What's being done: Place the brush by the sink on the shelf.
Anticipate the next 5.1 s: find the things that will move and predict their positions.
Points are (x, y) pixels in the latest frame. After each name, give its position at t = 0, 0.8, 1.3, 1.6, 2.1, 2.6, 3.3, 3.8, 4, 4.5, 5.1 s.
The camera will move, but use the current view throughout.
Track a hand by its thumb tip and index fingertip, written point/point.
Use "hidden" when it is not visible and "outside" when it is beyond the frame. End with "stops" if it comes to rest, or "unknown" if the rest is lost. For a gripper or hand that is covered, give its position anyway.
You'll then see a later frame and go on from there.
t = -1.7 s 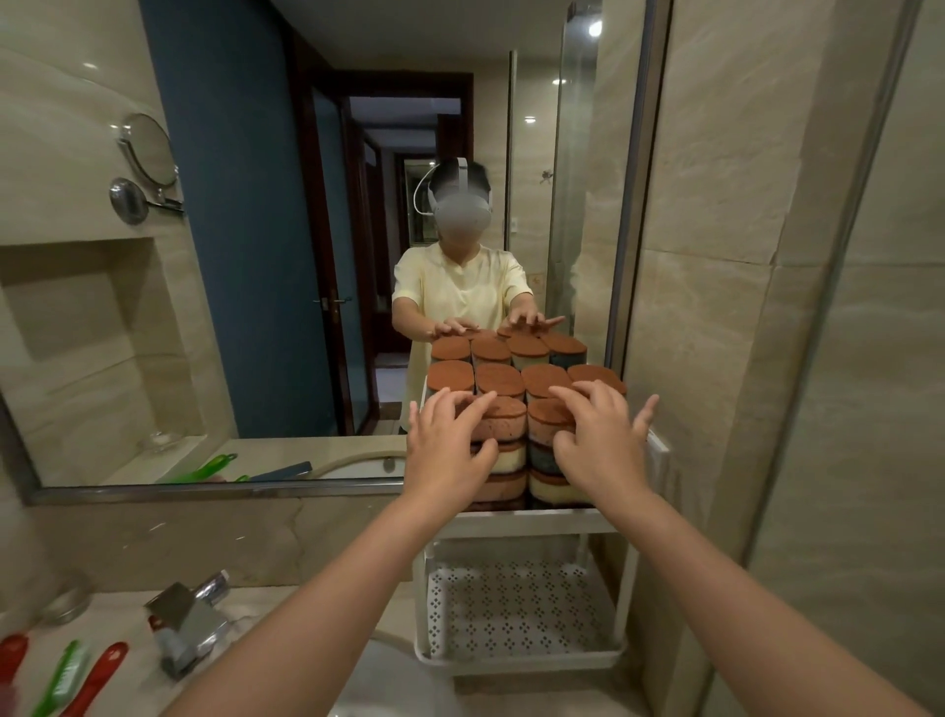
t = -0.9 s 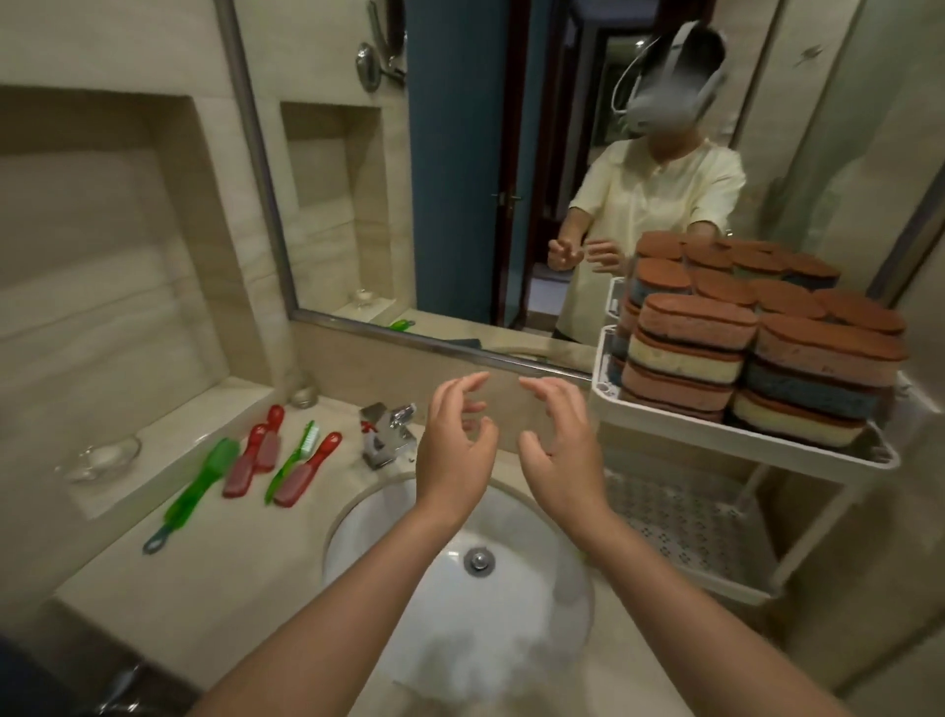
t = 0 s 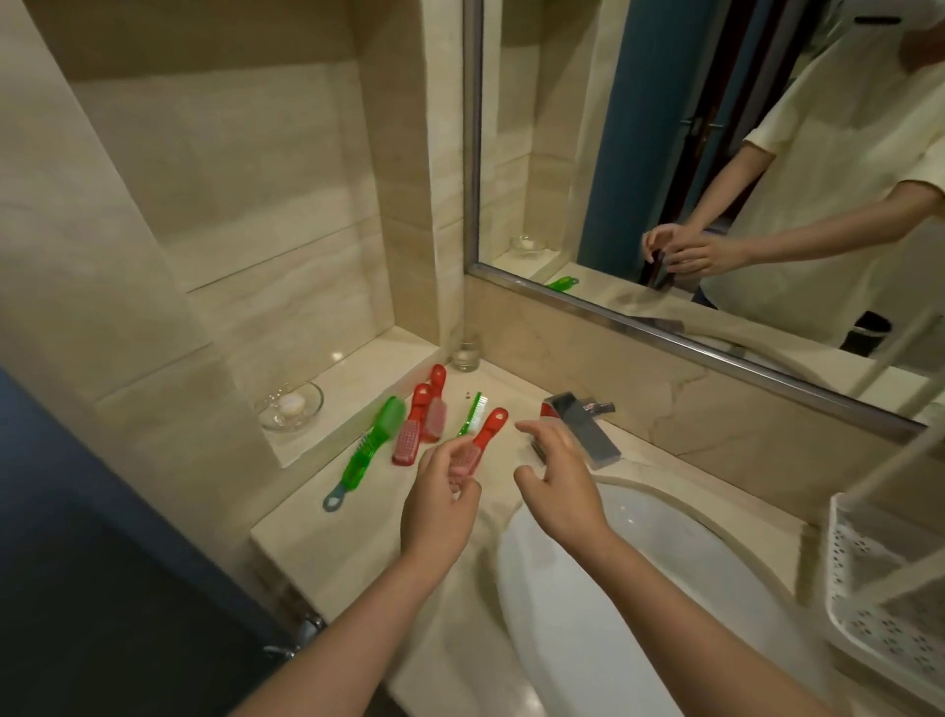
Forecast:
red scrub brush: (480, 441) (480, 441) (470, 460) (478, 479) (474, 481) (516, 505) (746, 646) outside outside outside outside
red scrub brush: (412, 424) (412, 424) (410, 419) (414, 435) (402, 452) (451, 444) (662, 576) (843, 701) outside outside outside
left hand: (468, 475)/(473, 438) (392, 453)/(394, 427) (414, 458)/(409, 415) (421, 466)/(410, 425) (428, 471)/(398, 450) (456, 475)/(440, 444) (684, 624)/(661, 549) outside/(855, 671) outside/(904, 647) outside outside
right hand: (523, 467)/(513, 421) (443, 452)/(444, 434) (444, 478)/(446, 449) (447, 480)/(446, 464) (419, 464)/(438, 463) (479, 453)/(488, 437) (724, 591)/(719, 550) outside/(922, 673) outside outside outside

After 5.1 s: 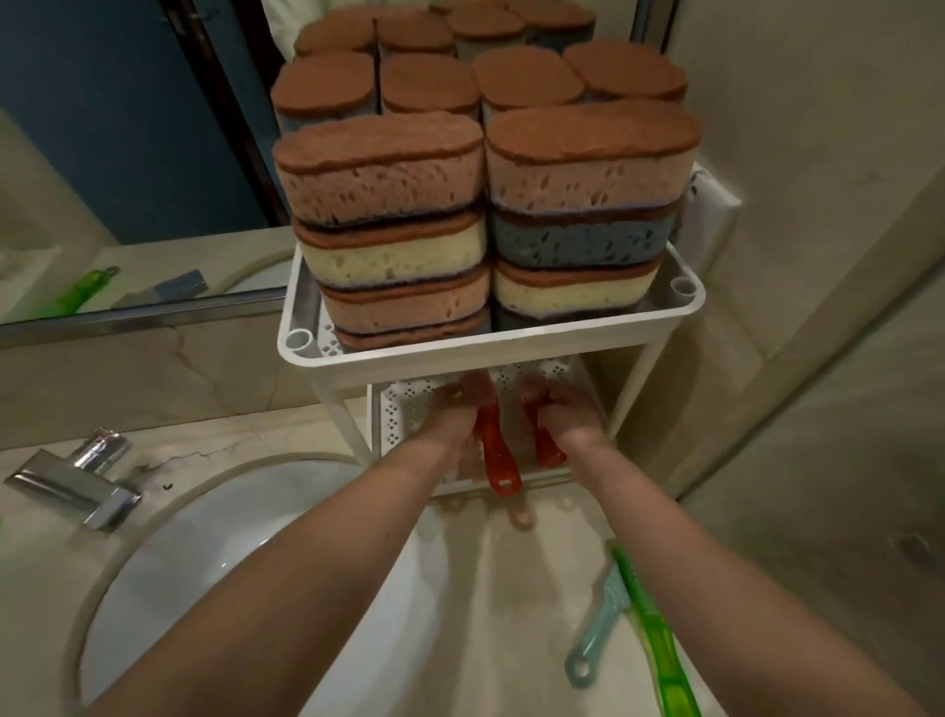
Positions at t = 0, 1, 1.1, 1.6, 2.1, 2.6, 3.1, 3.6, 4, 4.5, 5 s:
red scrub brush: (542, 424) (516, 421) (508, 421) (458, 416) (438, 416) (437, 402) stops
red scrub brush: (490, 430) (481, 406) (473, 407) (425, 403) (407, 402) (405, 418) stops
left hand: (486, 394)/(493, 395) (490, 431)/(510, 397) (489, 435)/(506, 407) (444, 432)/(450, 408) (422, 419)/(424, 401) (406, 479)/(424, 453) (238, 566)/(252, 541) outside outside outside outside
right hand: (544, 411)/(527, 395) (515, 413)/(500, 380) (506, 419)/(493, 389) (453, 428)/(440, 424) (450, 458)/(423, 461) (468, 459)/(443, 440) (322, 559)/(293, 533) (24, 624)/outside outside outside outside/(0, 520)

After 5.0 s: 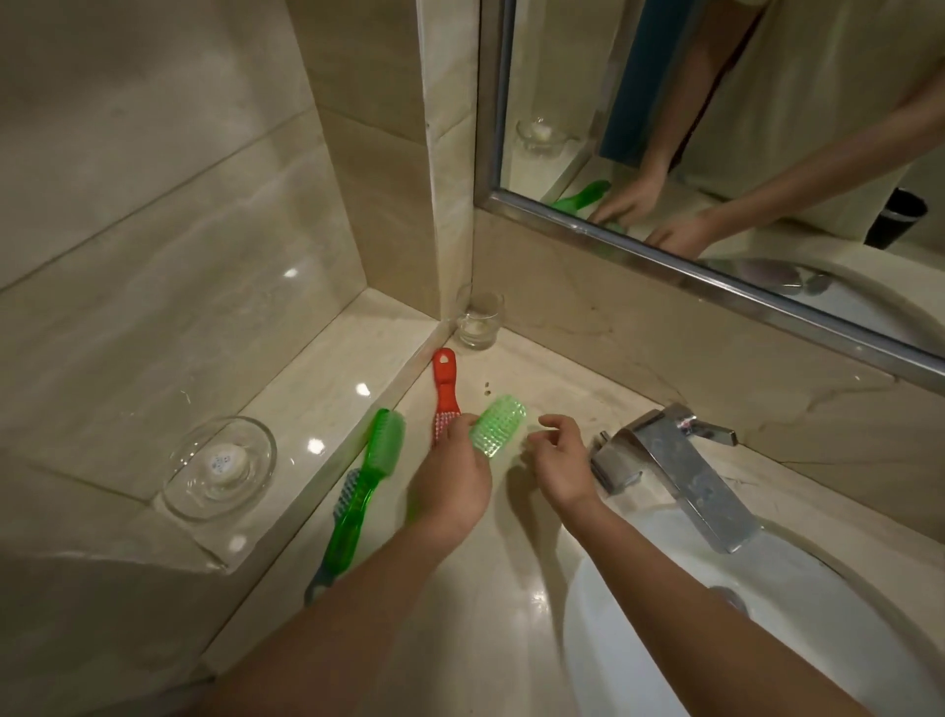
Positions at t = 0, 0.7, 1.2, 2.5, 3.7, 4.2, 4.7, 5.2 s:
red scrub brush: (446, 398) (443, 418) (519, 485) hidden outside outside hidden hidden
green scrub brush: (472, 455) (404, 451) (466, 480) outside outside outside outside outside
left hand: (472, 447)/(473, 410) (403, 434)/(409, 414) (499, 460)/(479, 449) outside outside outside outside outside
right hand: (538, 438)/(538, 422) (437, 458)/(461, 462) (522, 494)/(526, 488) outside outside outside outside outside

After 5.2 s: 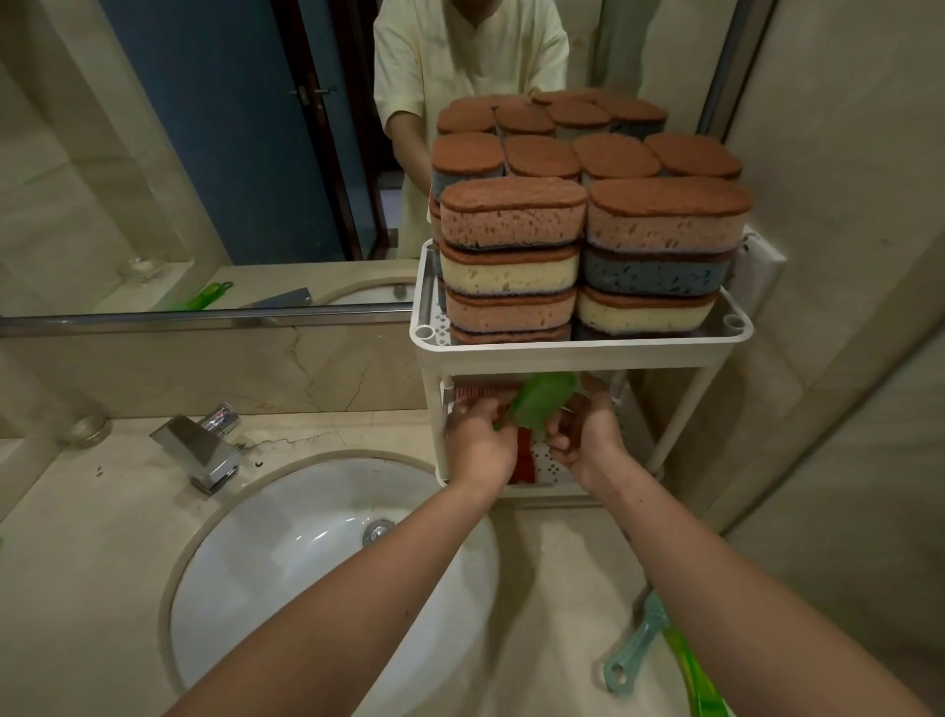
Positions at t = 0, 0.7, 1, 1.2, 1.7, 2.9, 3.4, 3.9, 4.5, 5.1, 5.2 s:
green scrub brush: (520, 409) (491, 430) (475, 435) (471, 438) (467, 429) stops
green scrub brush: outside outside outside outside outside outside outside outside (96, 578) (245, 605) (281, 610)
left hand: (511, 415)/(515, 397) (482, 457)/(491, 424) (470, 482)/(471, 442) (466, 491)/(471, 452) (463, 493)/(468, 460) outside/(3, 628) outside outside (29, 640)/(50, 616) (234, 543)/(240, 575) (277, 545)/(283, 579)
right hand: (582, 375)/(546, 405) (494, 446)/(496, 431) (483, 453)/(481, 440) (482, 457)/(477, 443) (488, 455)/(480, 445) (89, 605)/(65, 602) (10, 611)/outside (25, 603)/(11, 599) (75, 536)/(101, 542) (255, 535)/(248, 559) (298, 540)/(289, 567)

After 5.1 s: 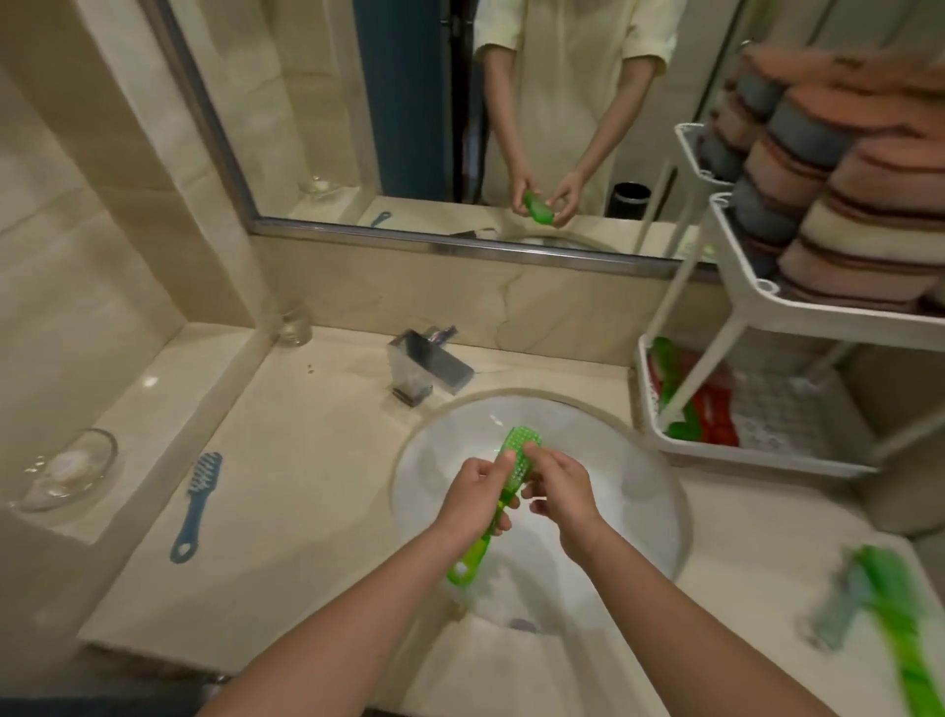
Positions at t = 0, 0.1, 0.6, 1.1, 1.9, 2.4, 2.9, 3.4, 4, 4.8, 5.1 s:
green scrub brush: (495, 506) (529, 516) (699, 567) (822, 618) (833, 619) (826, 574) (776, 518) (775, 508) (752, 500) (702, 446) (704, 447)
green scrub brush: (901, 633) (901, 633) (901, 633) (917, 647) (893, 645) (902, 598) (858, 524) (833, 479) (823, 451) (751, 398) (739, 395)
left hand: (509, 450)/(503, 479) (548, 459)/(547, 490) (738, 514)/(723, 547) (863, 575)/(861, 597) (861, 586)/(862, 593) (899, 567)/(863, 558) (844, 493)/(830, 500) (868, 459)/(829, 478) (831, 502)/(805, 479) (748, 437)/(731, 424) (746, 444)/(724, 432)
right hand: (525, 447)/(518, 467) (567, 459)/(557, 481) (777, 528)/(752, 536) (927, 616)/(937, 590) (911, 646)/(940, 606) (909, 569)/(910, 571) (870, 510)/(876, 501) (859, 509)/(866, 475) (829, 499)/(835, 506) (751, 431)/(760, 445) (740, 421)/(758, 439)

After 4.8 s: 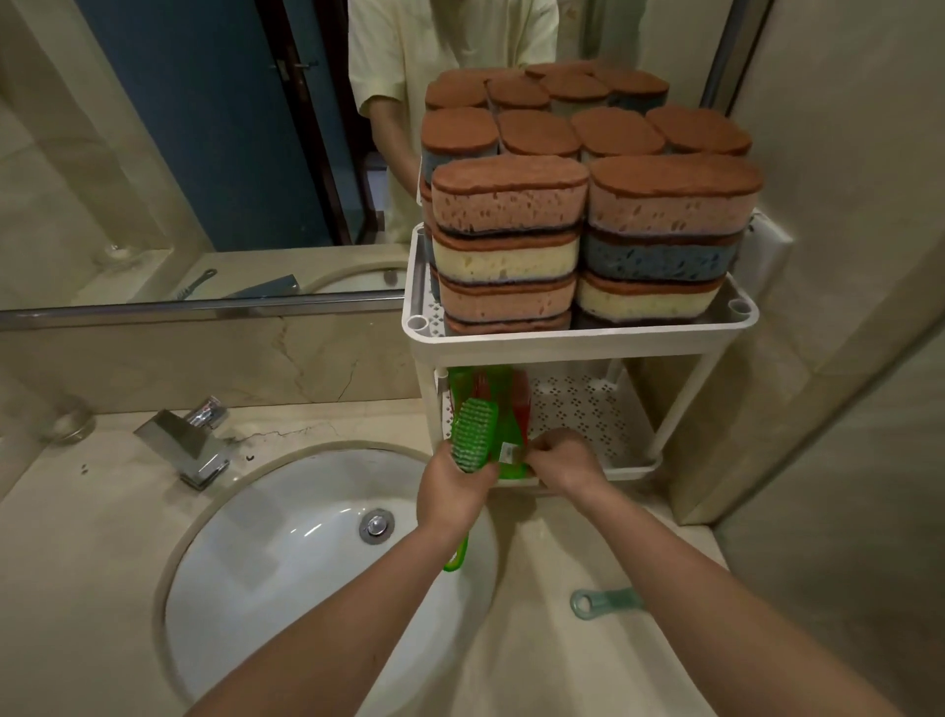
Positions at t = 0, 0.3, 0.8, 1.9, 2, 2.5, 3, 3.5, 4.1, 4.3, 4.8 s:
green scrub brush: (465, 482) (466, 483) (467, 487) (517, 431) (517, 429) (536, 417) (520, 422) stops
green scrub brush: (505, 421) (497, 419) (489, 407) (495, 413) stops
pale teal brush: (620, 600) (620, 600) (620, 600) (620, 600) (620, 600) (620, 600) (620, 600) (620, 600) (623, 598) (621, 614) (523, 589)
left hand: (499, 466)/(485, 454) (495, 474)/(480, 463) (499, 475)/(480, 469) (507, 458)/(528, 414) (507, 455)/(525, 407) (514, 447)/(524, 413) (512, 461)/(519, 430) (517, 475)/(535, 443) (592, 626)/(599, 583) (586, 645)/(593, 597) (515, 598)/(513, 604)
right hand: (517, 453)/(523, 469) (513, 444)/(522, 462) (503, 446)/(510, 465) (546, 452)/(545, 465) (543, 458)/(537, 467) (549, 442)/(547, 447) (539, 453)/(544, 462) (563, 451)/(558, 438) (632, 612)/(622, 569) (653, 633)/(628, 593) (523, 579)/(522, 562)

